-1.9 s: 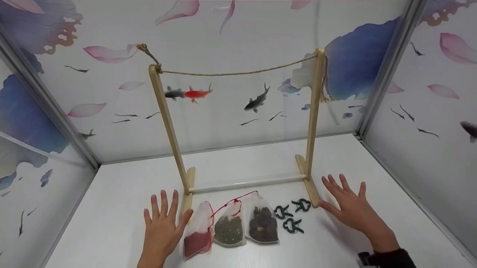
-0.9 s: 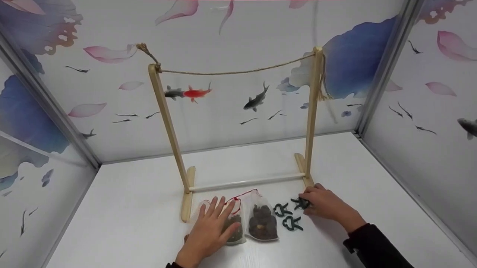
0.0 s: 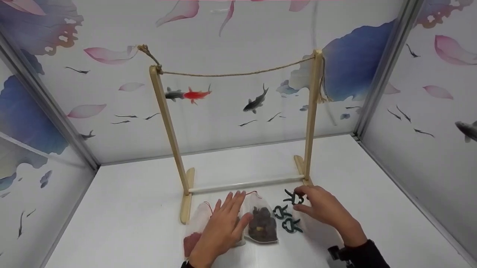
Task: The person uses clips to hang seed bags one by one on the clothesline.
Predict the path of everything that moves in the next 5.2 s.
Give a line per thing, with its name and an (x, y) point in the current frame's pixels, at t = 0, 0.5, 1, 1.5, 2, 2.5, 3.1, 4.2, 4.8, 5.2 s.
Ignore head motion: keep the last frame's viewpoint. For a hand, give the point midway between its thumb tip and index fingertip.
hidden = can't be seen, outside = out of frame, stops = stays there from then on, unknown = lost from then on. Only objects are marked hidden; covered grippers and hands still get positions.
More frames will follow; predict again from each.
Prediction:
dark green clip: (294, 197) (279, 199) (273, 207) (272, 208) (268, 206) (263, 203) (253, 197) (238, 191) stops
left hand: (251, 204) (263, 194) (271, 206) (269, 208) (265, 206) (262, 202) (248, 197) (233, 192) stops
right hand: (297, 200) (282, 200) (278, 210) (276, 210) (274, 206) (273, 205) (270, 203) (264, 203) (265, 205) (266, 197)

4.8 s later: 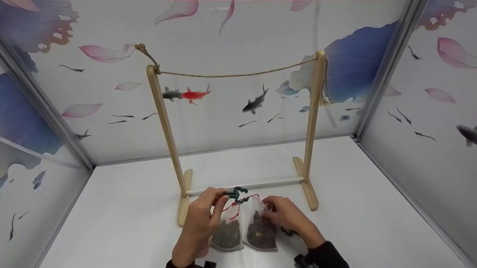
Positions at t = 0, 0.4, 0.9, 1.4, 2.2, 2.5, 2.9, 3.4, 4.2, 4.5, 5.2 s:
mesh bag of large dark seeds: (260, 226) (261, 221) (267, 196) (285, 157) (295, 107) (295, 102) (294, 98) (289, 99) (293, 106) (290, 107) (282, 114)
dark green clip: (237, 195) (237, 195) (236, 187) (242, 145) (264, 80) (265, 66) (272, 67) (276, 69) (280, 77) stops
left hand: (232, 196) (232, 196) (231, 189) (235, 148) (258, 80) (263, 65) (269, 65) (273, 67) (280, 77) (279, 74) (275, 84)
right hand: (264, 208) (266, 200) (273, 181) (292, 140) (304, 86) (304, 81) (305, 76) (300, 76) (304, 84) (302, 86) (298, 96)

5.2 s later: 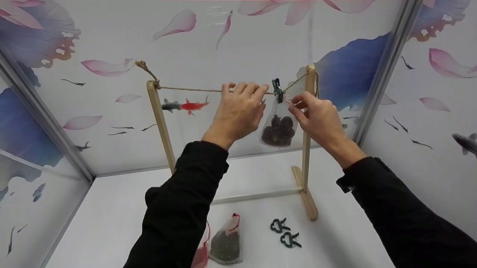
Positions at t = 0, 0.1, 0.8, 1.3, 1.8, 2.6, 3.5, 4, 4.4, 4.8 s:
dark green clip: (291, 240) (291, 240) (291, 240) (291, 240) (291, 240) (289, 240) (286, 242) (284, 241) (282, 236) (280, 224)
left hand: (270, 97) (270, 98) (259, 141) (268, 201) (285, 226) (287, 240) (288, 244) (287, 243) (286, 239) (283, 226)
right hand: (294, 107) (294, 109) (296, 159) (300, 223) (301, 240) (301, 243) (297, 243) (296, 241) (293, 236) (292, 220)

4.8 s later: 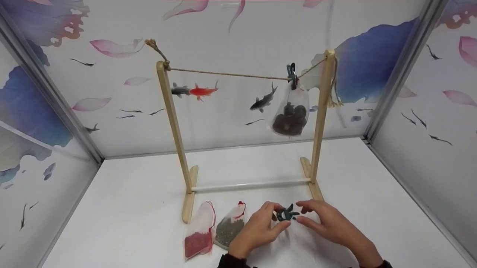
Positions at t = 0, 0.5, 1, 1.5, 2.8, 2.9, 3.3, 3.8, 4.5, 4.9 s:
dark green clip: (288, 214) (289, 213) (290, 214) (296, 206) (302, 204) (302, 203) (301, 204) (300, 205) (298, 206) (298, 196)
left hand: (289, 216) (293, 216) (295, 217) (287, 211) (235, 209) (235, 210) (235, 213) (235, 217) (238, 214) (242, 209)
right hand: (299, 211) (300, 208) (299, 209) (304, 204) (308, 203) (308, 203) (308, 204) (308, 204) (305, 204) (306, 193)

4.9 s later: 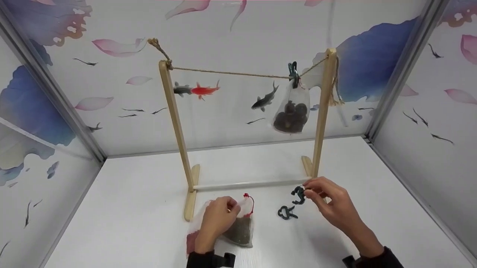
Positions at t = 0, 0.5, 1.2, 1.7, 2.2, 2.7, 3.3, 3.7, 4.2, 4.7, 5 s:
mesh bag of green seeds: (241, 225) (247, 179) (244, 119) (247, 113) (252, 109) (255, 109) (257, 110) (257, 116) stops
dark green clip: (300, 194) (302, 155) (284, 69) (276, 74) (268, 78) (265, 80) (261, 82) (261, 86) stops
left hand: (243, 207) (246, 170) (239, 110) (241, 101) (246, 97) (249, 97) (251, 98) (252, 105) (252, 112) (246, 130) (251, 152)
right hand: (307, 191) (311, 151) (293, 62) (284, 66) (276, 69) (273, 71) (267, 73) (267, 74) (275, 88) (285, 124) (288, 148)

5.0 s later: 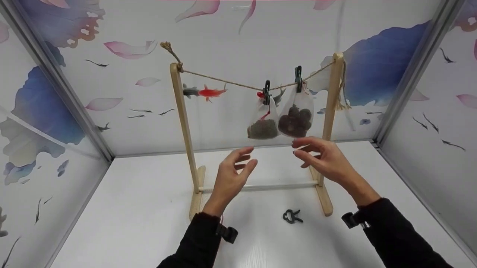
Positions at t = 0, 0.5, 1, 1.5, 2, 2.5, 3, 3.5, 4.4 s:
dark green clip: (292, 217) (292, 217) (292, 217) (292, 218) (285, 222) (280, 223) (277, 220) (277, 213) (280, 209)
left hand: (258, 155) (281, 197) (285, 214) (286, 221) (286, 221) (286, 222) (282, 218) (280, 211) (284, 209)
right hand: (296, 151) (299, 203) (299, 216) (302, 221) (296, 226) (292, 225) (290, 221) (288, 214) (289, 209)

